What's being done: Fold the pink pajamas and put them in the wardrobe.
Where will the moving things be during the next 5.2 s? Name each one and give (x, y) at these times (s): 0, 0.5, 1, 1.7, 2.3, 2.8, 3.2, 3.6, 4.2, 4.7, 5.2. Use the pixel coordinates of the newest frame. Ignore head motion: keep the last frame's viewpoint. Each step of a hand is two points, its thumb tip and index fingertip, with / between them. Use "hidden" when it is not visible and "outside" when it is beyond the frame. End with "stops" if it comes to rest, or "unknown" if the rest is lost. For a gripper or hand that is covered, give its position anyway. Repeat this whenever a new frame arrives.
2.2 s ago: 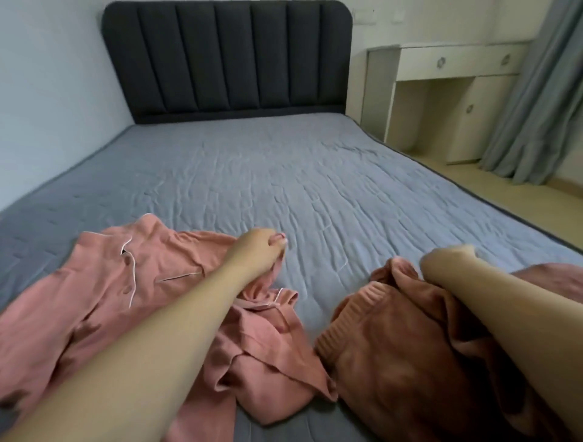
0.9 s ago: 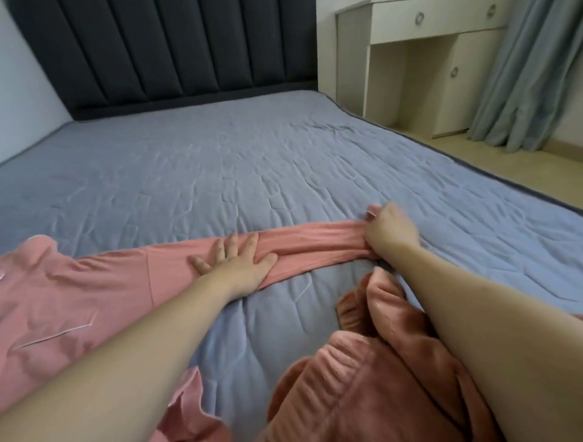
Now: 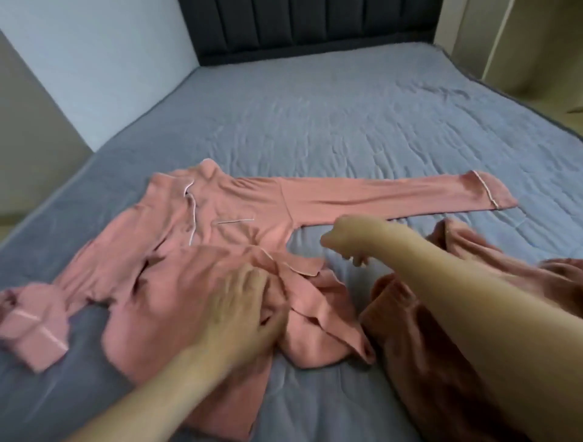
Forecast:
pink pajama shirt with white piping: (205, 260) (136, 320) (131, 361) (148, 350) (142, 369) (168, 354) (154, 324) (134, 326) (86, 313) (161, 299) (149, 307)
left hand: (281, 309)/(265, 296) (68, 420)/outside outside/(149, 420) outside/(177, 413) outside (33, 348)/(17, 331) outside outside outside outside outside
right hand: (330, 243)/(339, 252) (307, 354)/(314, 379) (276, 366)/(293, 383) (292, 386)/(312, 370) (400, 421)/(410, 400) (120, 333)/(140, 303) (86, 301)/(101, 275) (51, 281)/(66, 273) (46, 292)/(34, 281) (139, 274)/(139, 259) (87, 273)/(104, 255)

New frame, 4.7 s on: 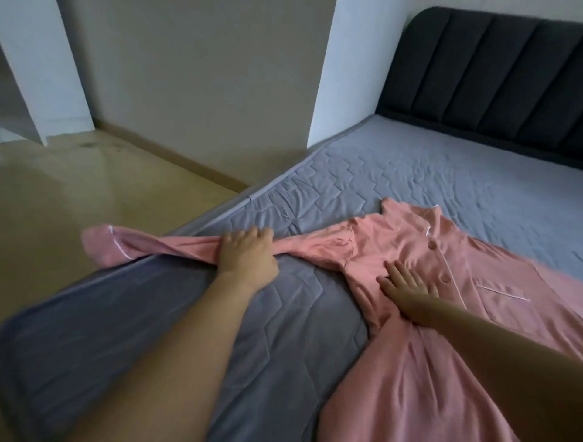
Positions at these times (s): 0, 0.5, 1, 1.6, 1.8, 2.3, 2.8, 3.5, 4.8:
pink pajama shirt with white piping: (446, 333) (428, 332) (418, 299) (438, 345) (434, 334) (409, 313) (425, 307) (418, 309) (421, 333)
left hand: (266, 256)/(263, 237) (256, 238)/(229, 225) (123, 193)/(121, 198) (372, 279)/(355, 251) (404, 268)/(380, 243) (398, 215)/(380, 207) (397, 206)/(408, 204) (403, 226)/(403, 222) (301, 281)/(285, 255)
right hand: (389, 286)/(379, 269) (349, 260)/(358, 250) (322, 250)/(323, 248) (424, 289)/(432, 271) (441, 272)/(450, 258) (441, 228)/(446, 228) (473, 244)/(478, 239) (459, 232)/(457, 221) (341, 233)/(344, 227)

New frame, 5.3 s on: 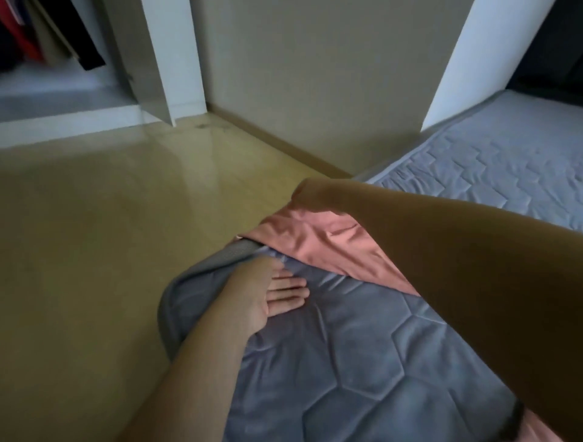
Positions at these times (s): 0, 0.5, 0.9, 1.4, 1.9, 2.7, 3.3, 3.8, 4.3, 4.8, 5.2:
pink pajama shirt with white piping: (351, 251) (407, 263) outside outside outside outside outside outside outside outside outside
left hand: (286, 263)/(296, 278) (300, 226)/(305, 224) (515, 133)/(517, 124) outside (525, 214)/(505, 209) (508, 306)/(539, 283) (526, 243)/(510, 236) (530, 231)/(525, 232) (529, 229)/(526, 230) (499, 237)/(488, 235) outside
right hand: (286, 205)/(295, 207) (309, 154)/(302, 154) outside outside outside outside outside outside outside outside outside

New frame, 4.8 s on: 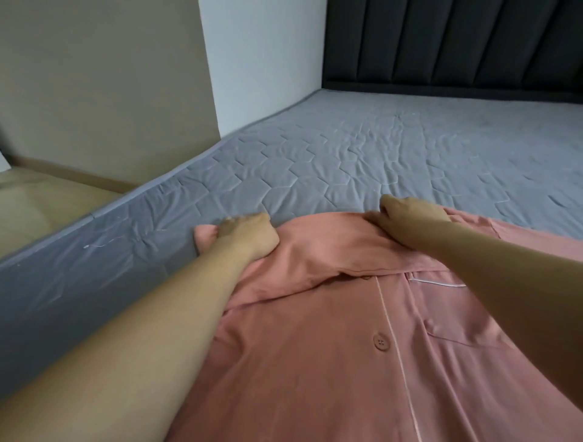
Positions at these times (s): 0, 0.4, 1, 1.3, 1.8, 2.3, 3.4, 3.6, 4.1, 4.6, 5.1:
pink pajama shirt with white piping: (360, 346) (371, 336) (372, 344) (368, 347) (391, 356) (502, 389) (423, 400) (385, 397) (361, 362) (365, 359) outside
left hand: (261, 229)/(261, 228) (380, 218)/(377, 214) (386, 206)/(375, 225) (384, 213)/(368, 222) (454, 256)/(409, 223) outside (393, 157)/(408, 165) (338, 236)/(344, 252) (237, 227)/(216, 202) (308, 259)/(289, 221) (374, 378)/(358, 320)
right hand: (365, 210)/(389, 216) (436, 221)/(438, 221) (435, 225)/(432, 230) (432, 221)/(448, 228) (556, 233)/(571, 222) outside (466, 230)/(496, 170) (412, 307)/(417, 248) (403, 236)/(421, 224) (413, 232)/(434, 217) (455, 347)/(468, 300)

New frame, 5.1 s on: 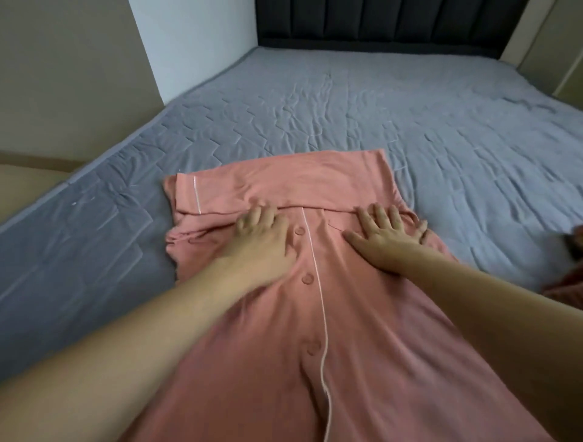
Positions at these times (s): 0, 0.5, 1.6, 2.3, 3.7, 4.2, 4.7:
pink pajama shirt with white piping: (310, 292) (315, 325) (302, 264) (311, 209) (281, 210) (288, 205) (290, 206)
left hand: (294, 247)/(285, 221) outside/(354, 393) (248, 319)/(243, 288) (196, 149)/(197, 146) (178, 210)/(187, 220) (184, 253)/(196, 238) (138, 258)/(156, 254)
right hand: (344, 229)/(357, 205) (394, 300)/(406, 253) (429, 223)/(421, 220) (409, 116)/(411, 121) (262, 167)/(267, 156) (251, 219)/(265, 197) (270, 231)/(279, 203)

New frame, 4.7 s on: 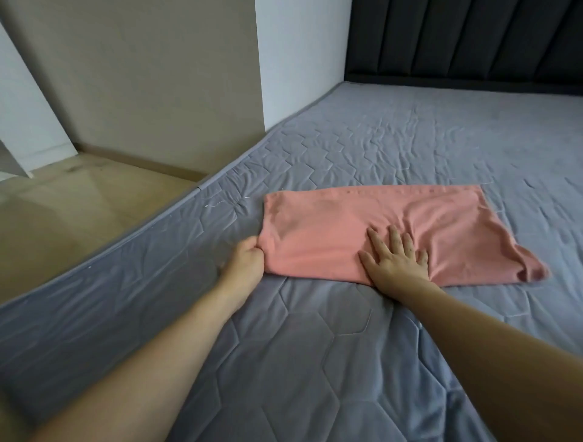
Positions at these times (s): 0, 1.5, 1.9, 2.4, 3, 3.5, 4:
pink pajama shirt with white piping: (387, 232) (380, 235) (378, 238) (370, 240) (319, 215) outside (436, 292)
left hand: (262, 256)/(273, 255) (282, 226)/(268, 209) (365, 242)/(345, 219) (324, 214)/(302, 196) (276, 190)/(276, 196) outside outside
right hand: (361, 251)/(370, 228) (519, 248)/(521, 263) (537, 254)/(548, 268) (391, 204)/(398, 188) (275, 140)/(284, 152) outside outside/(553, 221)

